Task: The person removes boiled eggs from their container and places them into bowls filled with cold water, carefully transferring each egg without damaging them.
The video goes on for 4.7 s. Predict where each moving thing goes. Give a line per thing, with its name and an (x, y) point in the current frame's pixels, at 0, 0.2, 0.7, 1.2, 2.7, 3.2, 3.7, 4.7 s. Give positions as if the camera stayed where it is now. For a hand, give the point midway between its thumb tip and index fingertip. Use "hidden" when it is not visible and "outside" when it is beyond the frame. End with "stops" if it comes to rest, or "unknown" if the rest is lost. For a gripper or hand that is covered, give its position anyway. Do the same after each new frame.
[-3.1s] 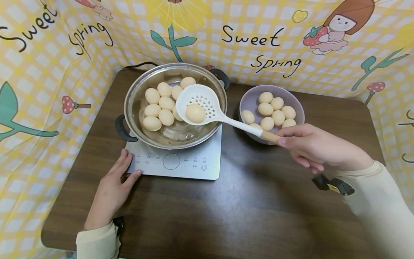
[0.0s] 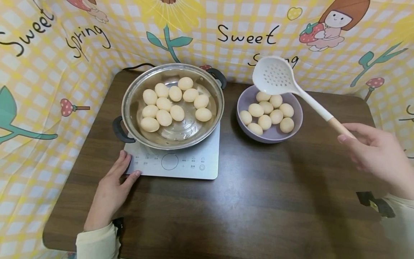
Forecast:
white slotted spoon with wooden handle: (299, 91) (289, 105) (298, 94) (259, 97) (210, 125) (201, 128) (205, 130) (233, 116)
pale boiled egg: (203, 114) (203, 114) (203, 114) (203, 114) (183, 137) (168, 137) (167, 125) (199, 106)
pale boiled egg: (201, 101) (201, 101) (201, 101) (201, 101) (199, 120) stops
right hand: (327, 133) (324, 139) (329, 137) (301, 134) (252, 137) (247, 144) (250, 146) (282, 140)

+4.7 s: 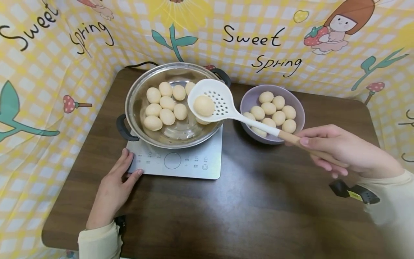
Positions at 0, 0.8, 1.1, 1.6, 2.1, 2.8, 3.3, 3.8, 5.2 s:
white slotted spoon with wooden handle: (238, 117) (291, 105) (302, 106) (295, 101) (300, 95) (267, 93) (231, 102) (223, 114) (206, 128)
pale boiled egg: (204, 106) (261, 91) (272, 92) (261, 98) (249, 105) stops
pale boiled egg: (204, 118) (204, 118) (204, 118) (204, 118) (204, 118) (204, 118) (204, 118) (200, 126) (168, 135)
right hand: (286, 141) (331, 139) (333, 140) (317, 138) (318, 136) (306, 134) (274, 128) (265, 132) (250, 143)

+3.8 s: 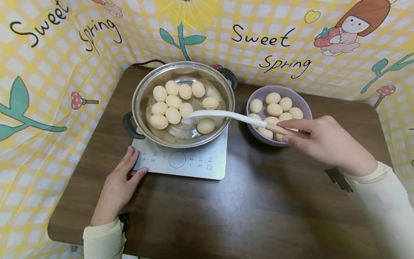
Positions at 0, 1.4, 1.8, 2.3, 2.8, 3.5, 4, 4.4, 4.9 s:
white slotted spoon with wooden handle: (230, 114) (212, 128) (212, 127) (222, 121) (243, 118) (276, 116) (293, 117) (301, 119) (314, 109)
pale boiled egg: (206, 126) (174, 134) (173, 123) (187, 108) (208, 105) (246, 97) (265, 96) (269, 106) (270, 122)
right hand: (272, 133) (257, 144) (259, 144) (272, 141) (293, 142) (324, 148) (336, 151) (339, 153) (343, 149)

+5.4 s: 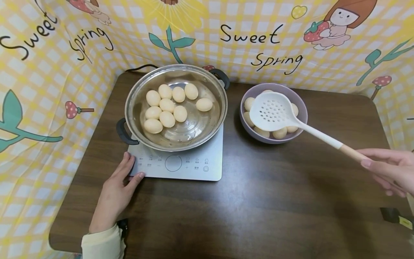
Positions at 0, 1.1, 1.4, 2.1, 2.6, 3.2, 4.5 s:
white slotted spoon with wooden handle: (299, 124) (285, 98) (263, 84) (221, 96) (209, 112) (212, 120) (206, 131)
pale boiled egg: (180, 114) (180, 114) (180, 114) (180, 114) (185, 129) (185, 139) (172, 130)
pale boiled egg: (167, 119) (167, 119) (167, 119) (167, 119) (167, 127) (167, 137) hidden
right hand: (349, 156) (330, 139) (306, 128) (256, 124) (244, 132) (254, 136) (254, 144)

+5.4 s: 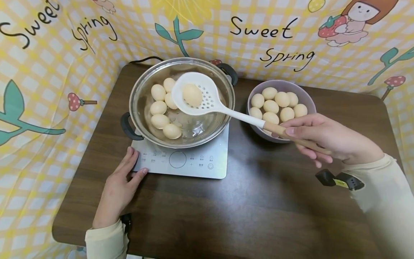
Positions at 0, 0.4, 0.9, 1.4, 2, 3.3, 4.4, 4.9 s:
white slotted spoon with wooden handle: (223, 109) (236, 111) (269, 109) (301, 113) (320, 113) (260, 91) (232, 108) (224, 126)
pale boiled egg: (192, 95) (217, 93) (254, 91) (288, 96) hidden hidden hidden hidden
pale boiled egg: (211, 102) (211, 102) (211, 102) (211, 102) (211, 102) (211, 102) (209, 118) (189, 137)
right hand: (274, 134) (289, 137) (321, 142) (346, 151) (354, 155) (301, 134) (275, 131) (274, 142)

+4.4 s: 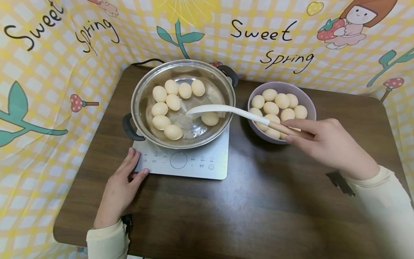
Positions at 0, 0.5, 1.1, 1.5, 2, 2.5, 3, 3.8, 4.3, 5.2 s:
white slotted spoon with wooden handle: (233, 109) (225, 127) (213, 126) (213, 129) (224, 124) (244, 118) (270, 112) (303, 117) (309, 107) (309, 101)
pale boiled egg: (210, 119) (190, 138) (185, 136) (183, 133) (193, 121) (214, 112) (242, 103) (277, 104) (280, 102) (270, 109)
right hand: (275, 132) (274, 142) (261, 144) (264, 147) (274, 144) (298, 142) (325, 143) (343, 151) (340, 147) (343, 145)

